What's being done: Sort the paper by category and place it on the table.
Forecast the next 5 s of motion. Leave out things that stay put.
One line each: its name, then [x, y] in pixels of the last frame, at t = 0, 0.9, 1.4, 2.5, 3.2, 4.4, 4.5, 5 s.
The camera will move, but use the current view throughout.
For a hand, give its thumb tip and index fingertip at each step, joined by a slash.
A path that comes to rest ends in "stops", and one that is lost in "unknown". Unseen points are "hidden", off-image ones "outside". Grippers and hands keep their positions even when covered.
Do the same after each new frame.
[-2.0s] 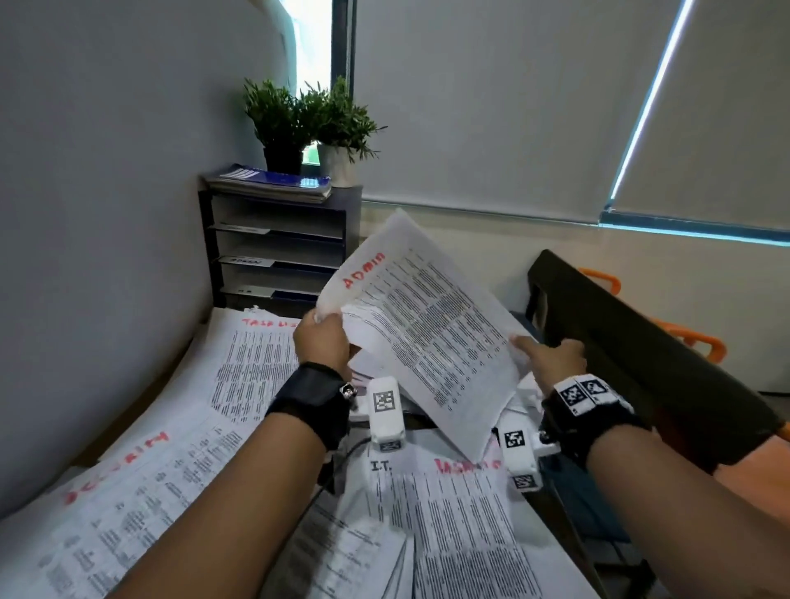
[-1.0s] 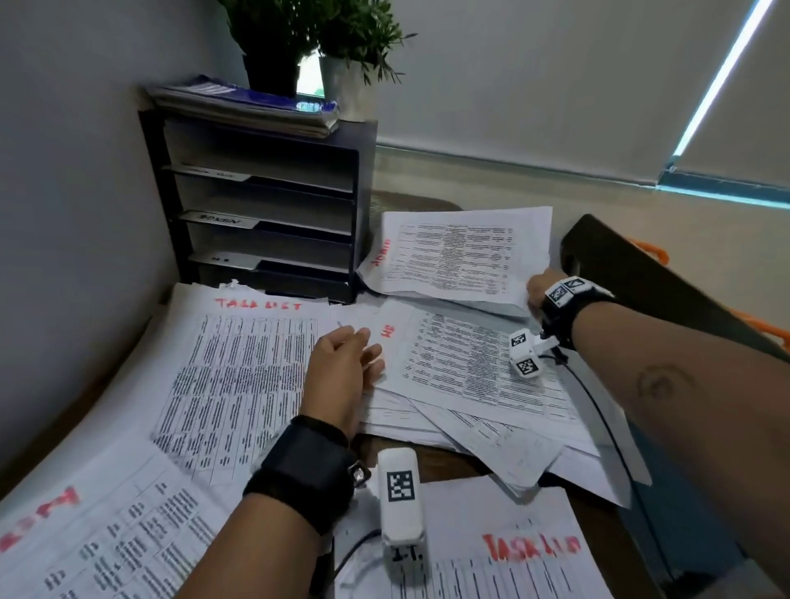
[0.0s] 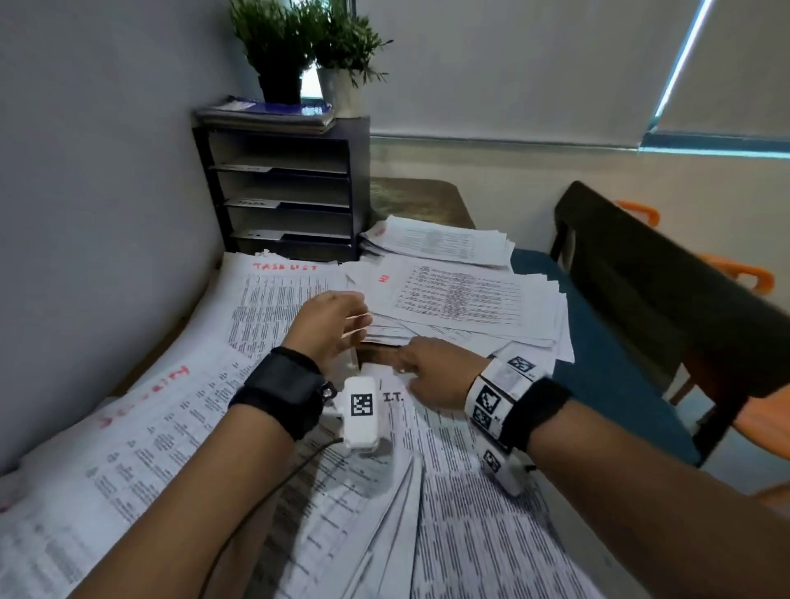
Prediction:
sheet marked I.T. TASKLIST: [475, 500] [498, 501] [497, 501] [415, 341] [424, 346] [276, 316] [280, 315] [262, 318]
left hand: [362, 298]/[366, 296] [406, 403]/[406, 389] [420, 403]/[417, 386] [292, 293]/[290, 295] [363, 341]/[355, 341] [220, 337]/[193, 319] [253, 324]/[231, 293] [380, 386]/[375, 378]
right hand: [415, 379]/[397, 372] [453, 368]/[449, 370] [468, 360]/[451, 372] [475, 361]/[469, 346] [485, 377]/[479, 369] [452, 358]/[436, 362] [451, 369]/[428, 365] [439, 366]/[428, 359]

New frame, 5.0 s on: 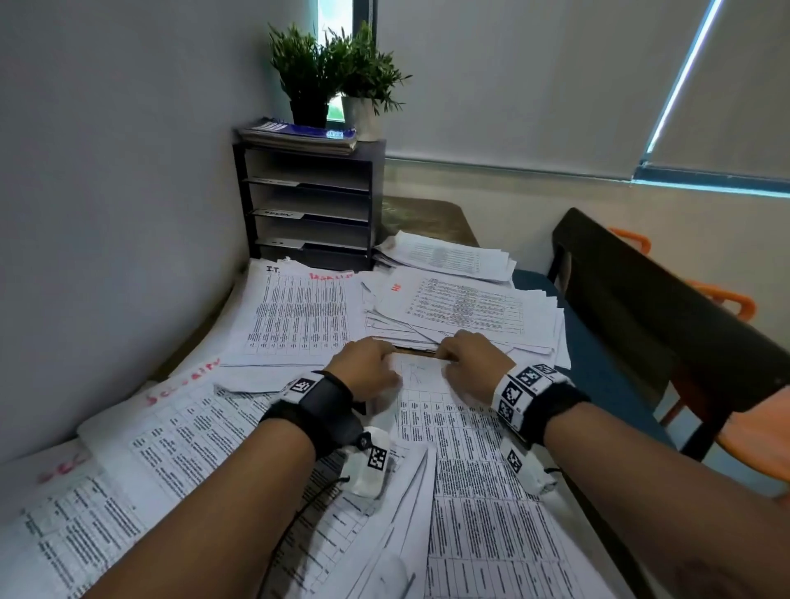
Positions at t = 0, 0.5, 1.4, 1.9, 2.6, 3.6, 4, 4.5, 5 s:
printed sheet with faint HR heading: [475, 482] [474, 482] [474, 479] [475, 478] [481, 413] [442, 276] [456, 299] stops
sheet marked SECURITY in red: hidden hidden hidden hidden hidden [490, 472] [490, 472] [484, 475] [431, 337]
left hand: [397, 381]/[391, 374] [401, 378]/[396, 358] [393, 382]/[398, 382] [392, 384]/[401, 378] [421, 378]/[413, 390] [410, 365]/[403, 361] [401, 409]/[393, 376] [399, 373]/[400, 368] [329, 274]/[329, 273]
right hand: [450, 366]/[439, 360] [459, 359]/[443, 356] [463, 364]/[449, 359] [458, 368]/[454, 365] [488, 294]/[492, 288] [517, 287]/[518, 287] [524, 294]/[539, 279] [443, 345]/[437, 323] [507, 342]/[503, 334]

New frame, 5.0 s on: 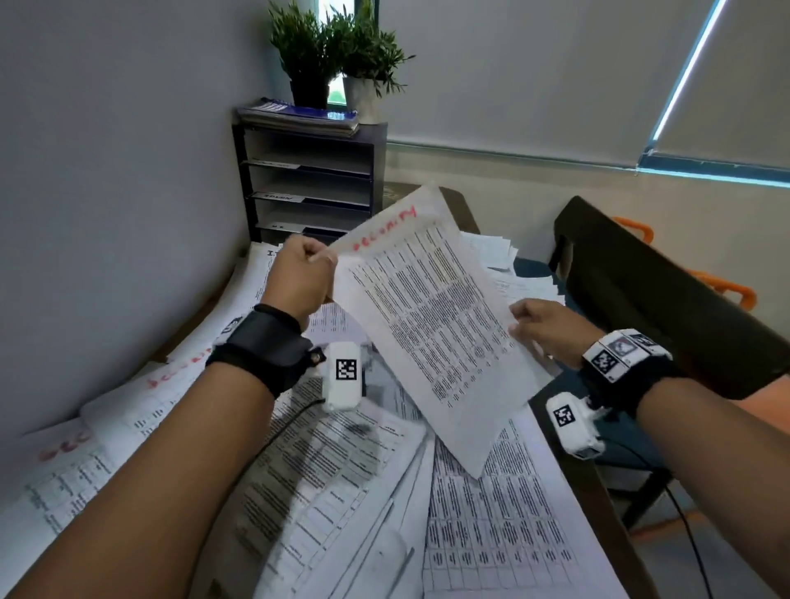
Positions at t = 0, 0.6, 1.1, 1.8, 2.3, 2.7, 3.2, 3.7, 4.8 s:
sheet marked SECURITY in red: [432, 321] [345, 355] [186, 433] stops
sheet marked ADMIN in red: [500, 513] [500, 513] [500, 513] [483, 483] [481, 416] [444, 280] [424, 225] [444, 222] [450, 240]
left hand: [331, 257]/[330, 255] [259, 221]/[236, 181] [378, 354]/[381, 342] [391, 375]/[395, 367] [422, 372]/[422, 380] [391, 281]/[394, 285] [400, 268]/[403, 270] [408, 280]/[393, 272] [401, 309]/[404, 307]
right hand: [508, 327]/[504, 320] [401, 329]/[395, 326] [447, 354]/[431, 357] [436, 362]/[424, 351] [464, 300]/[468, 306] [495, 284]/[528, 265] [478, 294]/[485, 289] [499, 262]/[511, 251] [425, 369]/[422, 349]

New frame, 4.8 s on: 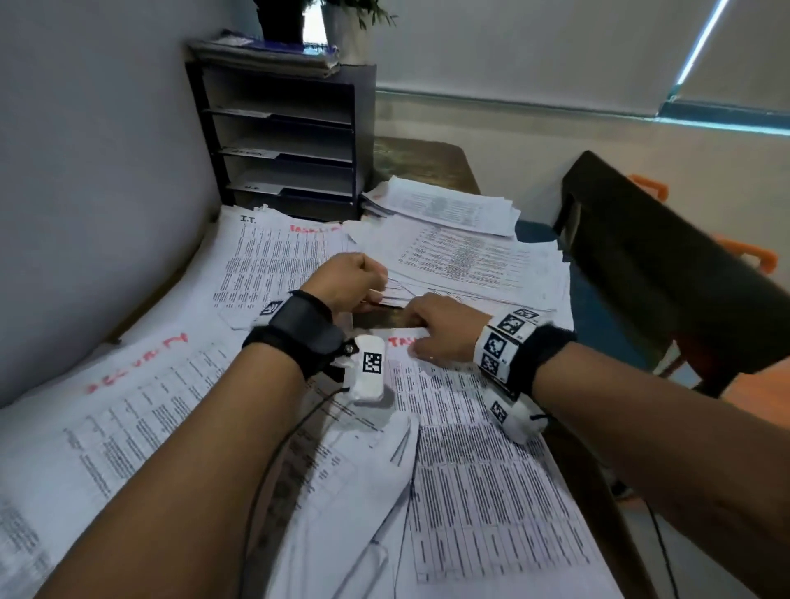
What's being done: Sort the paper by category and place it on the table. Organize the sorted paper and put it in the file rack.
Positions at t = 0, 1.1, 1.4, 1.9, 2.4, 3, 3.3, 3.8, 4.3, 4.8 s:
sheet marked TASK LIST in red: [481, 463] [391, 252] [333, 254] [301, 273] [280, 280] [271, 286] stops
thick stack of HR papers: [467, 273] [467, 273] [467, 273] [467, 273] [467, 273] [467, 273] [454, 262] [456, 258] [448, 272] [455, 262]
left hand: [384, 282]/[387, 279] [308, 257]/[317, 259] [278, 260]/[264, 269] [269, 274]/[239, 258] [324, 305]/[304, 291] [410, 269]/[407, 282] [411, 269]/[411, 277] [418, 265]/[410, 279] [441, 298]/[440, 312] [439, 282]/[435, 292]
right hand: [410, 347]/[408, 325] [463, 302]/[467, 289] [404, 292]/[395, 287] [353, 306]/[351, 312] [397, 348]/[400, 352] [459, 310]/[451, 309] [475, 254]/[471, 243] [473, 280]/[466, 283] [480, 265]/[480, 264] [534, 241]/[552, 246]

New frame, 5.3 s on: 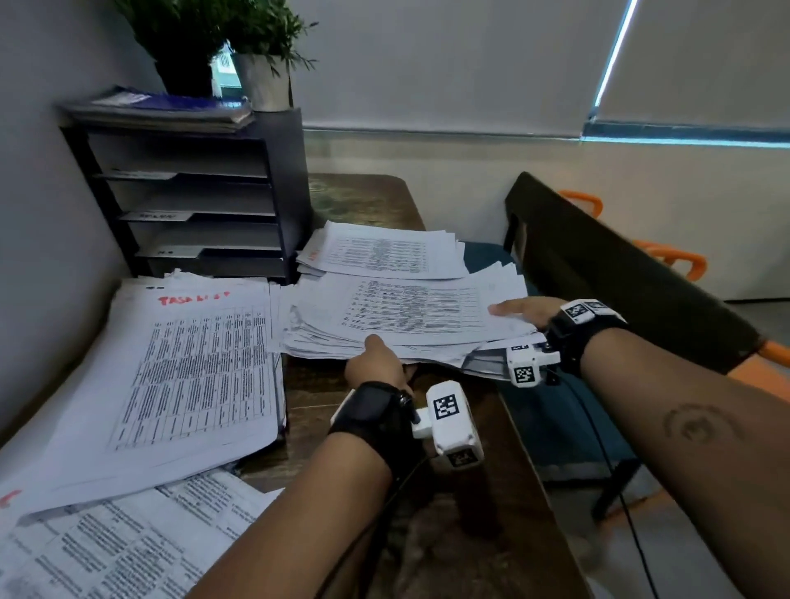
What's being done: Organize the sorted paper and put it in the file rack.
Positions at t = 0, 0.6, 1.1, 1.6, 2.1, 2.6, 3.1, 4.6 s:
thick stack of HR papers: [407, 315] [417, 330] [444, 338] [437, 341] [434, 346] [432, 356] [413, 388] [387, 412]
left hand: [382, 344]/[392, 353] [377, 276]/[383, 263] [471, 275]/[478, 270] [465, 274]/[469, 282] [463, 269]/[468, 271] [457, 286]/[469, 281] [460, 276]/[467, 281] [326, 342]/[304, 358]
right hand: [487, 316]/[491, 327] [484, 340]/[486, 335] [488, 337]/[483, 324] [490, 338]/[489, 329] [493, 332]/[491, 342] [466, 293]/[486, 305] [466, 317]/[486, 321] [452, 351]/[461, 355]

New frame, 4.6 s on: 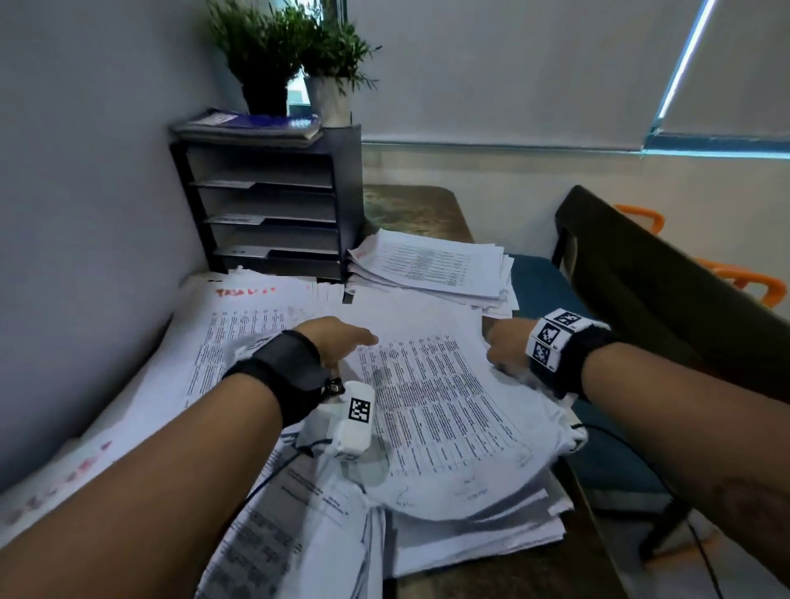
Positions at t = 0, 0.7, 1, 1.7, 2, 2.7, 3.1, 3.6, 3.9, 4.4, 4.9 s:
thick stack of HR papers: [432, 408] [429, 410] [437, 414] [444, 349] [435, 252] [444, 238] [431, 287] [450, 292] [467, 248] [454, 323] [457, 320]
left hand: [379, 338]/[358, 351] [349, 362]/[277, 356] [344, 365]/[328, 371] [380, 299]/[378, 264] [373, 176]/[362, 145] [359, 161]/[346, 159] [358, 251]/[342, 239] [365, 217]/[356, 206] [372, 229]/[364, 222] [381, 284]/[368, 254] [378, 201]/[356, 154]
right hand: [497, 357]/[505, 361] [455, 363]/[488, 352] [467, 382]/[473, 369] [497, 343]/[490, 328] [500, 250]/[501, 233] [477, 241]/[493, 214] [481, 260]/[486, 231] [511, 234]/[516, 203] [520, 237]/[526, 207] [525, 303]/[515, 260] [555, 234]/[540, 205]

